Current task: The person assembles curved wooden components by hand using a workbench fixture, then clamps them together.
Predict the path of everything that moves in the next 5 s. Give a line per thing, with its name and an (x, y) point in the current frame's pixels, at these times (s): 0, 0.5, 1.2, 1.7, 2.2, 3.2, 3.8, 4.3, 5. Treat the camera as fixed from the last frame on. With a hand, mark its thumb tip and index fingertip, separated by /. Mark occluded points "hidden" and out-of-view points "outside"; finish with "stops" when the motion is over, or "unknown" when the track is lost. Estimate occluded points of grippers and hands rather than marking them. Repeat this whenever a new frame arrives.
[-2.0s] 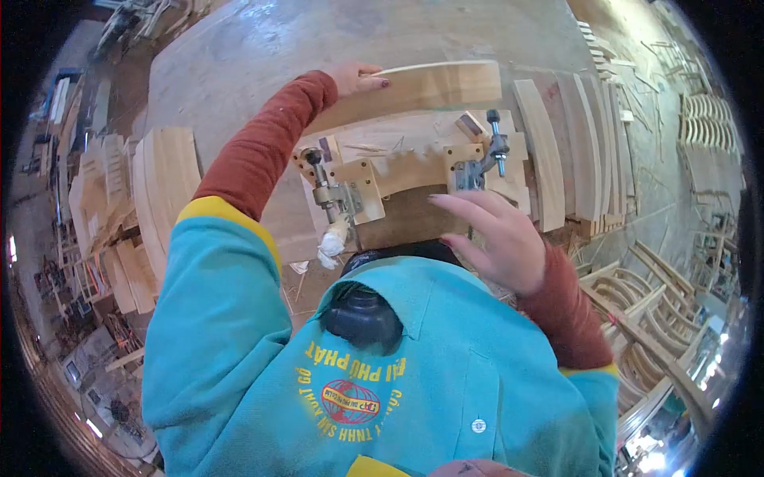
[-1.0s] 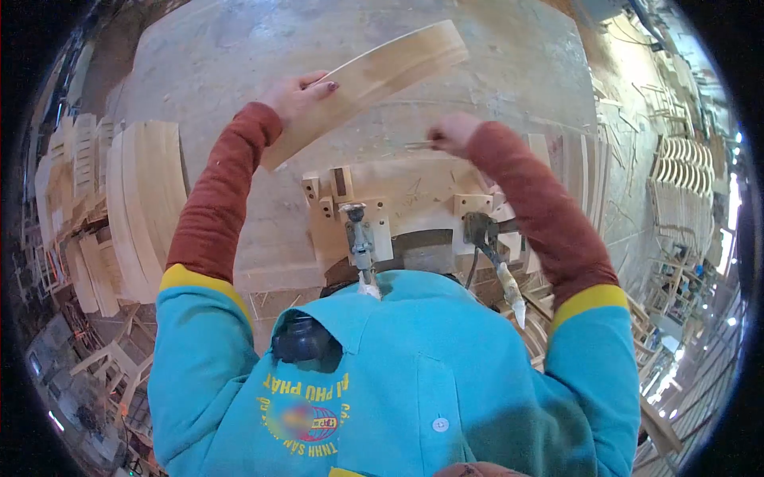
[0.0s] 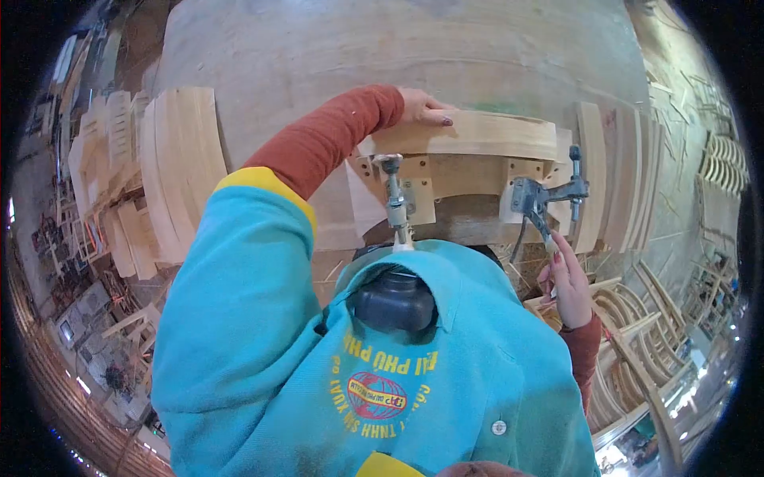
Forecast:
curved wooden slat: (460, 134) (459, 136) (469, 134) (459, 125) (459, 125) (420, 36) outside (614, 13) (614, 12)
wooden jig with two toggle clamps, white-wrapped handles: (460, 176) (460, 176) (460, 176) (460, 176) (463, 170) (445, 77) (574, 34) (610, 41) (618, 44)
left hand: (449, 125)/(453, 113) (449, 127)/(459, 116) (441, 110)/(452, 97) (410, 257)/(419, 258) (426, 231)/(405, 202) (422, 136)/(418, 136) (578, 78)/(558, 55) (494, 158)/(485, 138) (499, 71)/(500, 52)
right hand: (557, 257)/(556, 234) (534, 250)/(548, 220) (524, 225)/(546, 203) (519, 220)/(543, 196) (520, 221)/(539, 200) (523, 74)/(521, 56) (633, 56)/(632, 52) (661, 82)/(672, 75) (594, 195)/(610, 181)

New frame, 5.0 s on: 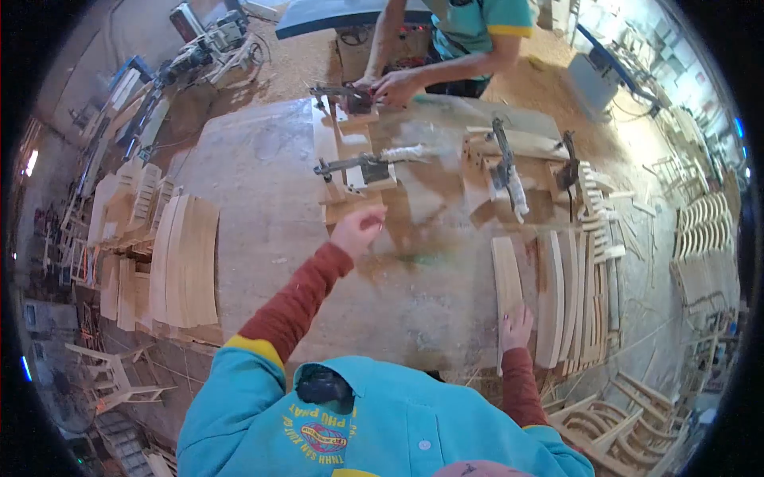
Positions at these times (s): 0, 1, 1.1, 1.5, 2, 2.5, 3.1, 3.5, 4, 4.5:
wooden jig with two toggle clamps, one red-black handle: (350, 145) (329, 192) (324, 216) (324, 261) (377, 300) (382, 294) stops
curved wooden slat: (325, 149) (300, 180) (296, 199) (305, 238) (374, 273) (376, 269) (376, 269) (376, 269) (367, 269) (253, 248)
left hand: (379, 227)/(384, 212) (368, 245)/(352, 248) (343, 290)/(330, 289) (299, 334)/(290, 323) (330, 359)/(321, 335) (297, 292)/(288, 285) (316, 296)/(302, 283) (317, 282)/(292, 263) (335, 271)/(341, 252) (248, 281)/(230, 259)
right hand: (508, 319)/(523, 303) (489, 299)/(502, 277) (462, 255)/(472, 231) (363, 273)/(369, 254) (419, 368)/(433, 348) (319, 359)/(338, 323) (322, 332)/(323, 335) (328, 371)/(330, 334) (413, 377)/(425, 348) (414, 376)/(422, 350)

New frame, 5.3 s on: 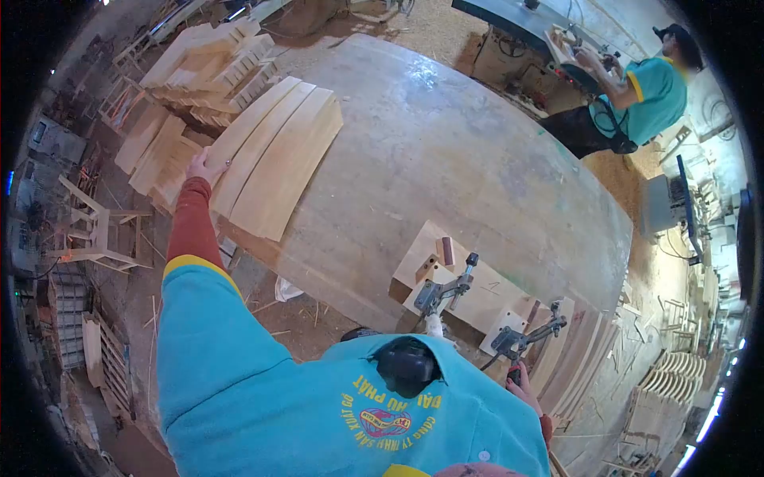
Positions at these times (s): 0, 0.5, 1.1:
curved wooden slat: (248, 123) (247, 125) (227, 155)
left hand: (226, 165)/(210, 148) (220, 167)/(211, 151) (348, 247)/(347, 223)
right hand: (508, 381)/(517, 363) (532, 375)/(537, 364) (524, 375)/(553, 379)

